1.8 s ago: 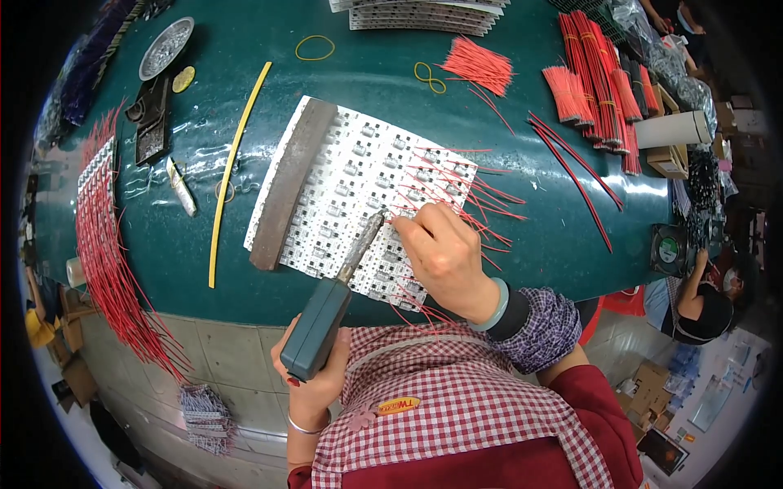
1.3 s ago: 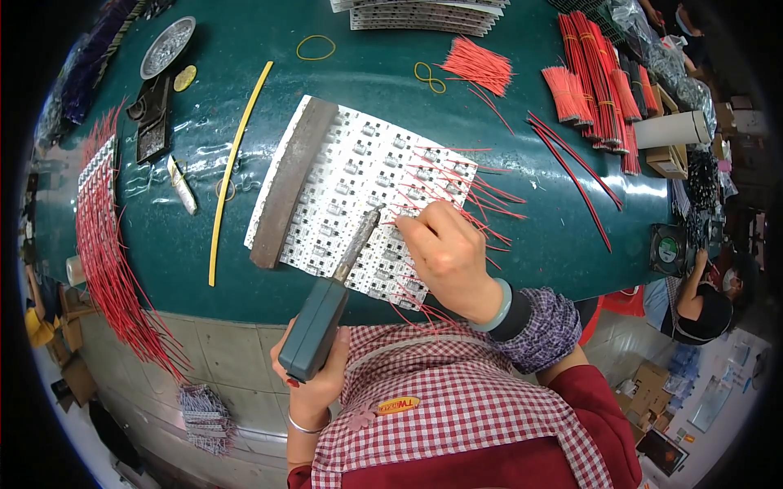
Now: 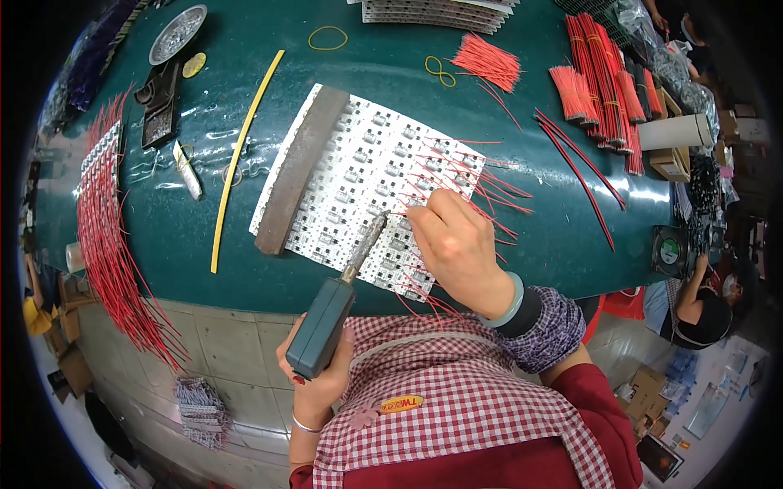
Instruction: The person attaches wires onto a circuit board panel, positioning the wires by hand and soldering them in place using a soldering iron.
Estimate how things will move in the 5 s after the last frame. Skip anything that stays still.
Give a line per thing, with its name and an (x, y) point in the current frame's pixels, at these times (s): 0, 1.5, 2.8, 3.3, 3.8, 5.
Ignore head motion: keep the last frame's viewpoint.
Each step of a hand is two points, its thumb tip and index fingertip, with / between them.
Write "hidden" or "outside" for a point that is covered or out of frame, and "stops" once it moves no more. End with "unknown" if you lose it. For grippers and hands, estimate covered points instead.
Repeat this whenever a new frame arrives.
dark teal soldering gun: (330, 304) (315, 307) (332, 304) (315, 315) (324, 319) (308, 320)
few short red wires: (406, 214) (445, 248) (396, 225) (395, 225) (396, 233) (404, 229)
left hand: (346, 330)/(335, 317) (336, 334)/(320, 324) (343, 332)/(334, 322) (337, 340)/(323, 331) (341, 344)/(329, 334) (333, 345)/(317, 326)
right hand: (416, 221)/(416, 214) (453, 251)/(454, 246) (404, 234)/(411, 241) (409, 235)/(414, 242) (404, 237)/(408, 236) (411, 236)/(419, 236)

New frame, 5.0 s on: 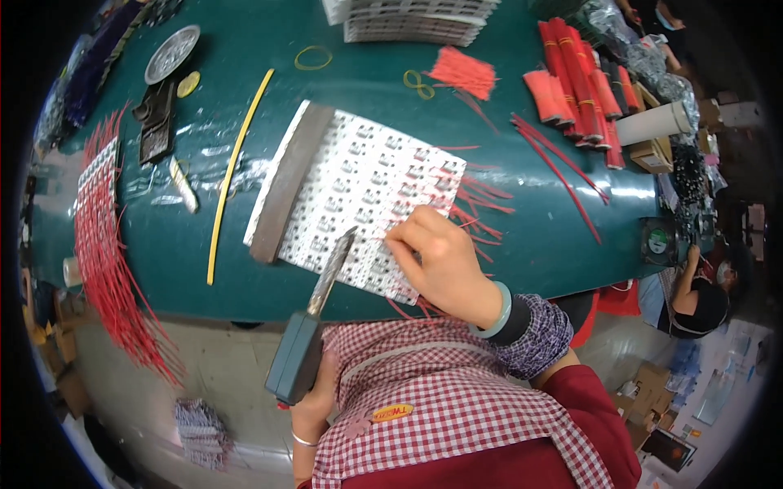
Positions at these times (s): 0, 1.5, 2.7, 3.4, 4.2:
small bunch of short red wires: hidden (453, 78) (382, 257) (379, 257) (378, 264)
left hand: (328, 354)/(311, 336) (322, 346)/(303, 324) (330, 350)/(318, 341) (323, 362)/(313, 352) (321, 364)/(308, 352)
right hand: (397, 243)/(404, 242) (465, 113)/(463, 113) (398, 272)/(384, 255) (400, 272)/(383, 253) (401, 275)/(386, 260)

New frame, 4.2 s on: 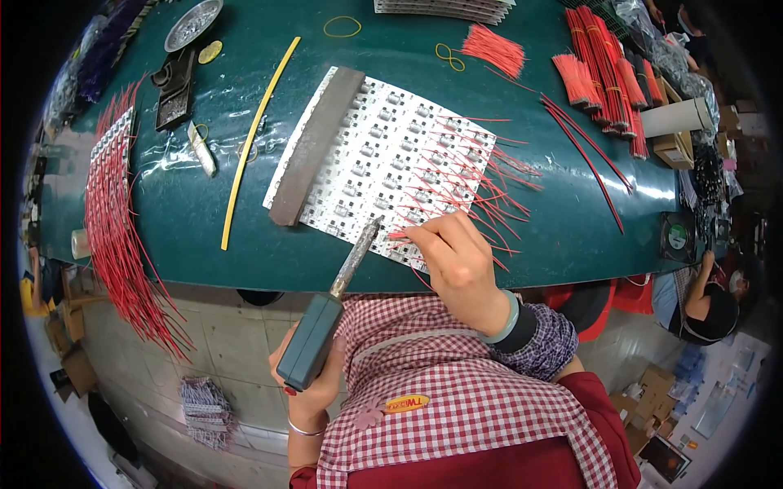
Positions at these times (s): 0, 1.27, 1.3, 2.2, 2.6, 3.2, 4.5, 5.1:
dark teal soldering gun: (322, 315) (311, 321) (312, 320) (314, 323) (322, 320) (317, 323) (320, 330) (303, 340)
small bunch of short red wires: (405, 233) (404, 231) (404, 231) (398, 243) (396, 240) (395, 242) (395, 250) (396, 250)
left hand: (336, 339)/(323, 325) (330, 347)/(315, 326) (330, 347)/(315, 325) (329, 349)/(312, 325) (335, 344)/(323, 331) (331, 346)/(323, 336) (333, 356)/(322, 344) (322, 362)/(307, 342)
right hand: (428, 246)/(413, 229) (430, 242)/(412, 228) (430, 242)/(412, 228) (411, 257)/(404, 243) (409, 254)/(398, 240) (407, 254)/(398, 241) (411, 259)/(401, 248) (413, 260)/(403, 247)

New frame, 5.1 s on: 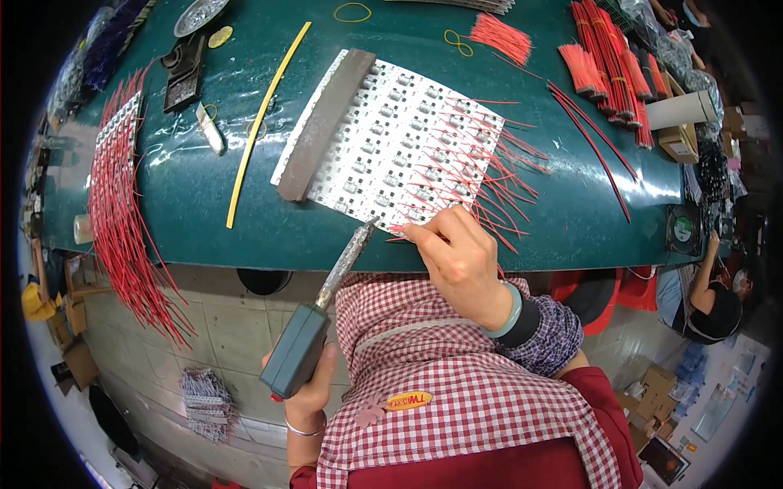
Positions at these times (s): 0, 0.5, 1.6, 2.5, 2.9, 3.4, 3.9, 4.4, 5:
dark teal soldering gun: (307, 324) (322, 317) (317, 319) (327, 317) (322, 325) (309, 324) (298, 315) (281, 274) (307, 250)
small bunch of short red wires: (405, 230) (404, 230) (406, 230) (396, 241) (395, 241) (397, 249) (397, 244) (384, 239) (362, 283)
left hand: (326, 347)/(312, 326) (335, 340)/(323, 327) (335, 342)/(323, 330) (337, 344)/(328, 332) (338, 346)/(329, 337) (328, 345)/(314, 331) (318, 337)/(300, 315) (313, 294)/(287, 271) (350, 282)/(327, 254)
right hand: (422, 241)/(412, 227) (421, 239)/(413, 229) (423, 239)/(413, 227) (411, 252)/(400, 238) (411, 251)/(400, 237) (411, 259)/(404, 245) (420, 248)/(403, 239) (414, 246)/(394, 228) (375, 298)/(363, 290)

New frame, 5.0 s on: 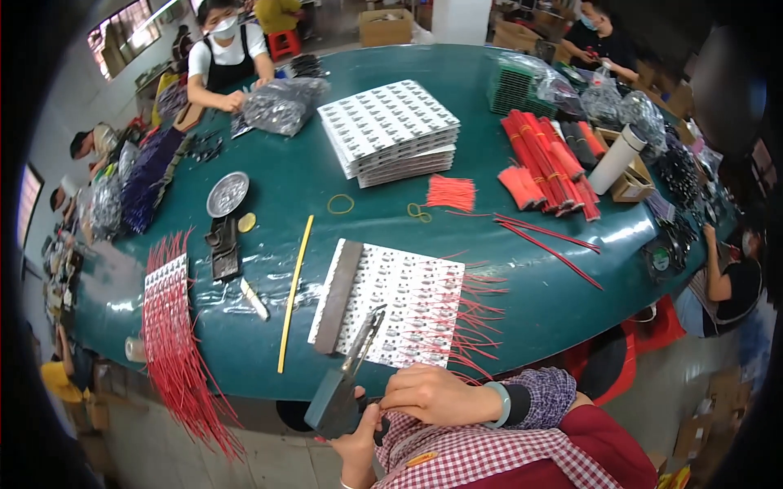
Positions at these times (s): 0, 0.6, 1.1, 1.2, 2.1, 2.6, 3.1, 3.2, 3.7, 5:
dark teal soldering gun: (339, 385) (262, 405) hidden (180, 479) (348, 432) (350, 434) (358, 432) (358, 431) (351, 437) (358, 434)
small bunch of short red wires: (380, 402) (382, 395) (398, 339) (397, 344) (386, 357) (387, 359) (386, 357) (386, 357) (386, 357) (384, 365)
left hand: (373, 404)/(354, 387) (293, 424)/(254, 400) unknown
right hand: (392, 411)/(382, 407) (396, 398)/(387, 393) (407, 344)/(401, 341) (406, 348)/(400, 346) (401, 359)/(389, 356) (398, 359)/(391, 355) (397, 358)/(389, 354) (397, 359)/(390, 354) (397, 358)/(390, 354) (393, 371)/(386, 366)

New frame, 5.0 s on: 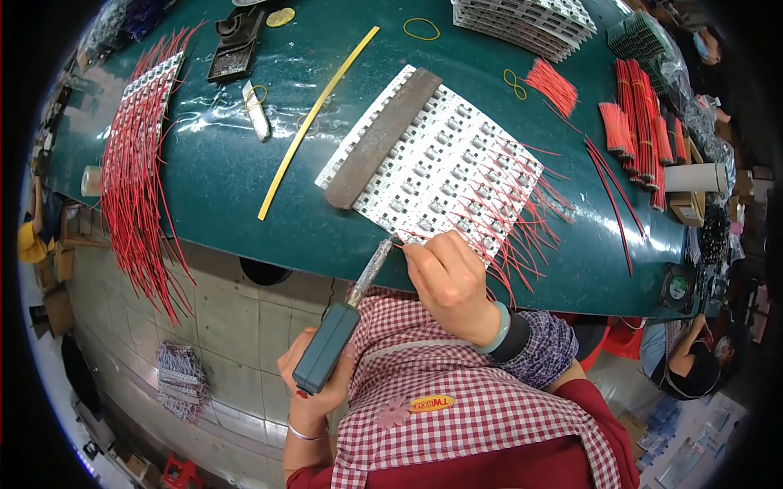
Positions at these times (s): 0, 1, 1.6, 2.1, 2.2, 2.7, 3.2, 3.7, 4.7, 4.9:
dark teal soldering gun: (338, 324) (326, 315) (335, 308) (341, 307) (340, 306) (330, 313) (333, 305) (339, 304) (306, 289) (307, 285)
small bunch of short red wires: (406, 246) (416, 230) (417, 230) (417, 230) (417, 230) (418, 227) (428, 217) (425, 217) hidden hidden
left hand: (348, 347)/(338, 339) (344, 339)/(330, 324) (348, 333)/(337, 319) (348, 336)/(340, 325) (348, 336)/(339, 325) (347, 337)/(334, 321) (347, 332)/(335, 309) (349, 332)/(341, 319) (329, 315)/(309, 287) (331, 310)/(309, 285)
right hand: (414, 256)/(411, 248) (423, 243)/(423, 236) (426, 242)/(423, 235) unknown

